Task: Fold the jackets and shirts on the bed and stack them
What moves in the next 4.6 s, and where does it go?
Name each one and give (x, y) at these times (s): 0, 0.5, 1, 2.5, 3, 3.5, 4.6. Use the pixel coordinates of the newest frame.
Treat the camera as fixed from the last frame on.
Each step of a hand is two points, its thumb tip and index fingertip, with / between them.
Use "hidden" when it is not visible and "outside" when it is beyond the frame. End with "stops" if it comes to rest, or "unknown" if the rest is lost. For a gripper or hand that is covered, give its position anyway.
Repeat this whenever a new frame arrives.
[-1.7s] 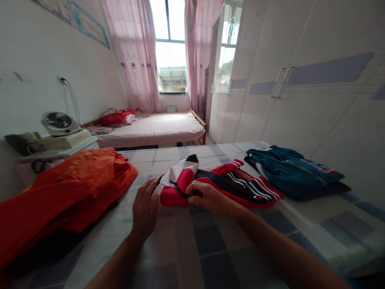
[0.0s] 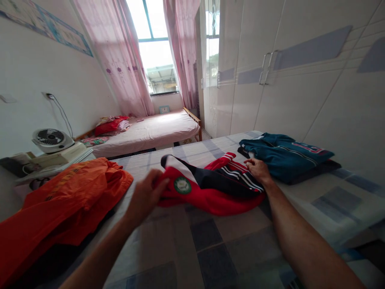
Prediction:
red, white and black track jacket: (208, 186) (159, 179) (159, 184) hidden (81, 187) stops
teal and grey varsity jacket: (289, 157) (289, 157) (289, 157) (289, 157) (289, 157) (289, 157) (251, 148)
left hand: (168, 180)/(164, 183) (128, 134)/(122, 136) (139, 162)/(141, 168) unknown
right hand: (247, 164)/(243, 164) (243, 167)/(239, 167) (242, 167)/(239, 167) (240, 169)/(238, 168) (240, 169)/(238, 168) (242, 166)/(237, 165) (260, 137)/(257, 136)

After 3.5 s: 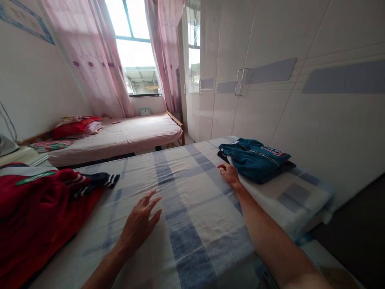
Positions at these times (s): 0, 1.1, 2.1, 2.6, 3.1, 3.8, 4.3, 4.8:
teal and grey varsity jacket: (256, 158) (234, 151) (186, 179) hidden hidden (141, 222) (58, 237) outside
left hand: (159, 210)/(161, 200) (157, 207)/(161, 195) (157, 186)/(159, 184) unknown
right hand: (221, 169)/(217, 168) (235, 142)/(233, 140) (235, 161)/(233, 159) (226, 163)/(222, 162) (220, 168)/(217, 167) (216, 172)/(213, 172) stops

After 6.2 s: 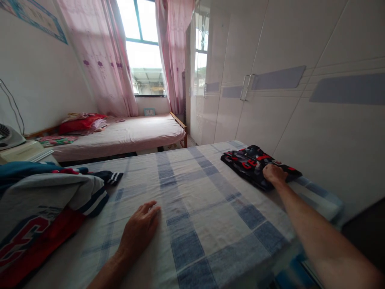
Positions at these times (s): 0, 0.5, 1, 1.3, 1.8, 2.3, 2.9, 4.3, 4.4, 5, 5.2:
black camouflage jacket with red lettering: (259, 165) (257, 168) (249, 168) (205, 160) (166, 204) (193, 195) (185, 189) outside outside outside outside
left hand: (155, 214)/(160, 209) (152, 214)/(158, 207) (150, 215)/(158, 206) (150, 206)/(154, 196) (133, 204)/(137, 202) (157, 215)/(152, 204) (135, 189)/(128, 194) unknown
right hand: (266, 170)/(265, 171) (247, 153)/(251, 151) (262, 161)/(260, 162) (222, 149)/(222, 148) (231, 159)/(231, 157) (244, 170)/(244, 166) (243, 171)/(241, 169) (233, 174)/(231, 173) stops

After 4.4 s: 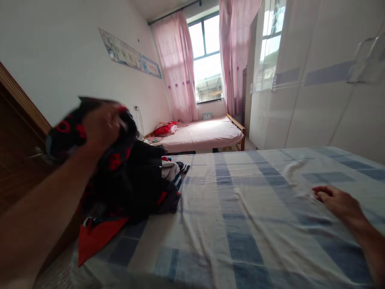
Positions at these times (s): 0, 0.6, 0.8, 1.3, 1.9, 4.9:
black camouflage jacket with red lettering: (123, 169) (127, 182) (127, 182) (135, 173) (131, 175) (185, 144)
left hand: (135, 134)/(131, 133) (101, 165)/(85, 148) (103, 186)/(72, 168) (121, 155)/(121, 147) (149, 176)/(147, 162) (174, 91)/(175, 91)
right hand: (317, 193)/(314, 192) (316, 193)/(313, 191) (316, 193)/(312, 191) (317, 193)/(314, 193) (315, 192)/(311, 192) (265, 193)/(261, 185)

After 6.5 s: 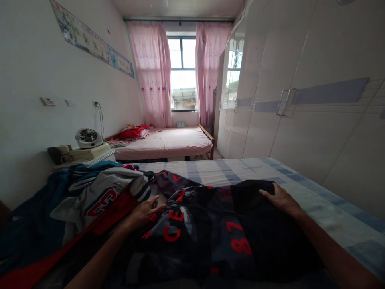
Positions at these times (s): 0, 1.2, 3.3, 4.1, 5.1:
black camouflage jacket with red lettering: (214, 229) (202, 202) (209, 205) (211, 203) (214, 215)
left hand: (164, 204)/(162, 198) (160, 226)/(166, 209) (166, 169)/(165, 172) (177, 169)/(172, 173) unknown
right hand: (261, 189)/(273, 184) (270, 194)/(269, 185) (251, 174)/(257, 172) (253, 175)/(260, 173) (255, 179)/(260, 180)

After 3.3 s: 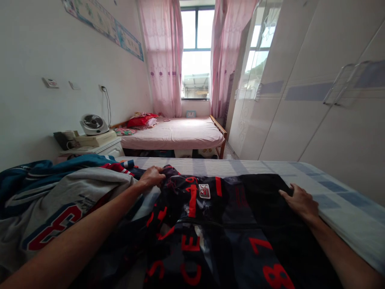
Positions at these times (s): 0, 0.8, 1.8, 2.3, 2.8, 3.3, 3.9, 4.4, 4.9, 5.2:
black camouflage jacket with red lettering: (220, 229) (223, 224) (223, 231) (228, 244) (242, 284) outside (238, 278) (229, 278) (222, 238) (224, 237)
left hand: (165, 171)/(164, 175) (179, 174)/(173, 176) unknown
right hand: (281, 188)/(290, 184) (286, 189)/(294, 186) (288, 196)/(294, 197) (290, 198)/(294, 197) outside outside outside outside/(291, 276) (287, 192)/(297, 201) (288, 190)/(291, 194)

